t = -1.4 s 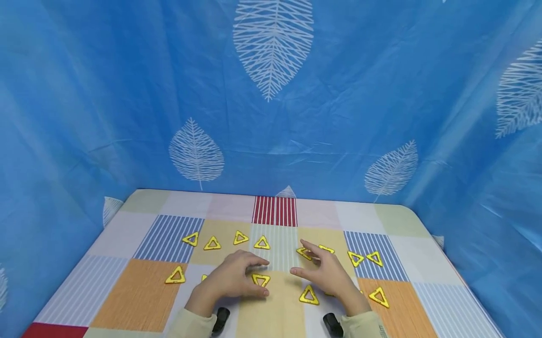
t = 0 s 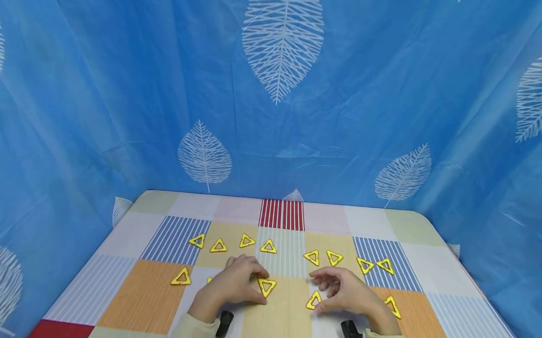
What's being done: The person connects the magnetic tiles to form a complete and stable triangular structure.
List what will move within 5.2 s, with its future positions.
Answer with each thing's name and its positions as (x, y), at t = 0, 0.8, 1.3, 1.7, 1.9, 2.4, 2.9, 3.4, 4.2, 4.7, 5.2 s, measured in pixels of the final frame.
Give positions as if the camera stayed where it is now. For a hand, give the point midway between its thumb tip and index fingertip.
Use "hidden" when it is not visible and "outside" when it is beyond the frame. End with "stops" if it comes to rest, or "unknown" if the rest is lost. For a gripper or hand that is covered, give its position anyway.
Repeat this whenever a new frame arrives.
yellow and red triangular magnetic tile: (267, 286) (275, 293) (280, 298) stops
yellow and red triangular magnetic tile: (314, 301) (314, 301) (315, 302) (315, 299) (313, 296) (309, 295) (305, 292) (296, 289) (289, 292) stops
left hand: (270, 293) (277, 297) (282, 301) (282, 302) (282, 302) (283, 300) (284, 299) (283, 300) (283, 300) (273, 292) (245, 280)
right hand: (314, 293) (317, 305) (316, 305) (316, 302) (316, 298) (307, 301) (302, 298) (293, 296) (287, 300) stops

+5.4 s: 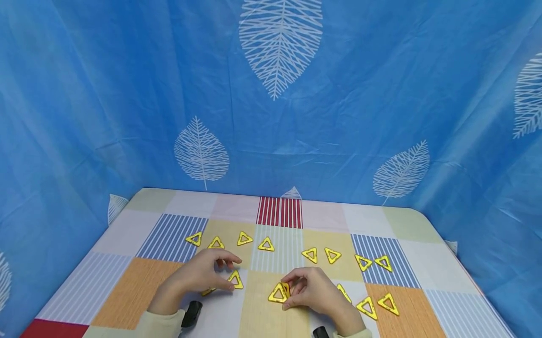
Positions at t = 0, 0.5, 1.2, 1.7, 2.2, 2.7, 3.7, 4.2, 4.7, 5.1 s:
yellow and red triangular magnetic tile: (235, 281) (235, 281) (235, 282) (237, 278) (242, 283) (247, 283) (277, 291) stops
left hand: (241, 279) (242, 286) (239, 286) (243, 282) (247, 290) (252, 289) (280, 297) stops

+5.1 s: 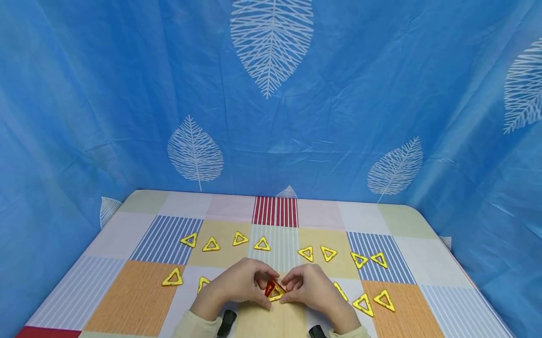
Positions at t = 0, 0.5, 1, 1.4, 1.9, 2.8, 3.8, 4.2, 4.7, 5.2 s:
yellow and red triangular magnetic tile: (339, 291) (339, 291) (339, 291) (339, 291) (338, 293) (335, 285) (325, 287) (321, 285) (302, 284) (290, 287)
right hand: (282, 295) (292, 283) (328, 283) (341, 294) (341, 296) (341, 288) (326, 285) (321, 282) (301, 281) (289, 284)

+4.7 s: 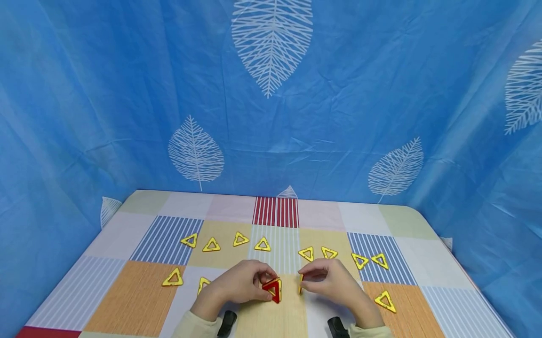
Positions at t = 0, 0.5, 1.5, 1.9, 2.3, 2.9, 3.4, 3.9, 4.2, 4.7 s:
yellow and red triangular magnetic tile: (274, 289) (274, 289) (273, 289) (273, 289) (274, 289) (276, 289) (289, 282) (293, 280) (302, 277) (304, 278)
yellow and red triangular magnetic tile: (272, 284) (272, 283) (273, 283) (272, 283) (272, 282) (275, 281) (288, 274) (292, 273) (300, 271) (303, 271)
yellow and red triangular magnetic tile: (273, 290) (273, 290) (273, 290) (273, 289) (272, 287) (273, 287) (287, 280) (291, 278) (299, 276) (302, 277)
yellow and red triangular magnetic tile: (302, 284) (290, 287) (282, 289) (281, 289) (281, 287) (283, 285) (296, 278) (301, 276) (309, 274) (311, 276)
left hand: (277, 292) (278, 291) (279, 291) (280, 292) (277, 292) (262, 283) (245, 270) (219, 280) (211, 285) (207, 290)
right hand: (301, 281) (289, 284) (281, 287) (280, 287) (278, 287) (278, 288) (290, 282) (294, 280) (304, 279) (307, 279)

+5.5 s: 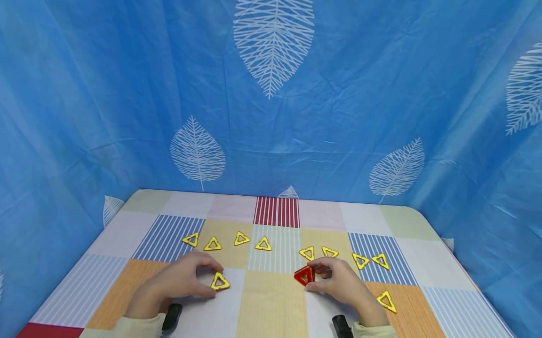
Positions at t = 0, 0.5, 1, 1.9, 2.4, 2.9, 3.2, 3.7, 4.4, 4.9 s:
yellow and red triangular magnetic tile: (220, 282) (246, 281) (270, 293) stops
yellow and red triangular magnetic tile: (330, 253) (330, 253) (330, 253) (330, 253) (330, 253) (330, 253) (330, 253) (330, 255) (327, 256) (318, 258)
left hand: (222, 286) (250, 284) (274, 296) stops
right hand: (307, 279) (307, 279) (307, 278) (307, 278) (328, 265) (335, 256) (335, 256) (334, 259) (331, 253) (321, 256)

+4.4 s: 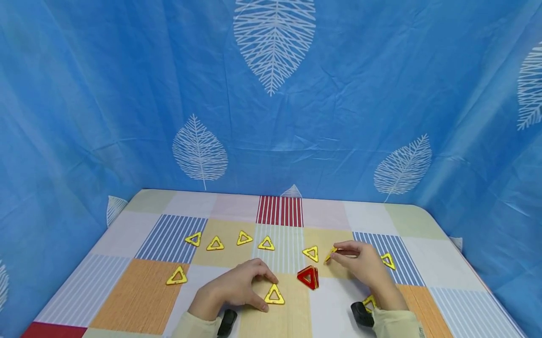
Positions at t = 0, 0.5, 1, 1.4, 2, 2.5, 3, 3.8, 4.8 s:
yellow and red triangular magnetic tile: (330, 255) (321, 258) (300, 277) (291, 288) (284, 289) (282, 286) stops
left hand: (276, 300) (275, 300) (278, 297) (279, 294) (277, 294) (274, 293) (274, 293) (274, 293) (210, 276)
right hand: (335, 253) (324, 255) (301, 274) (289, 285) (283, 294) stops

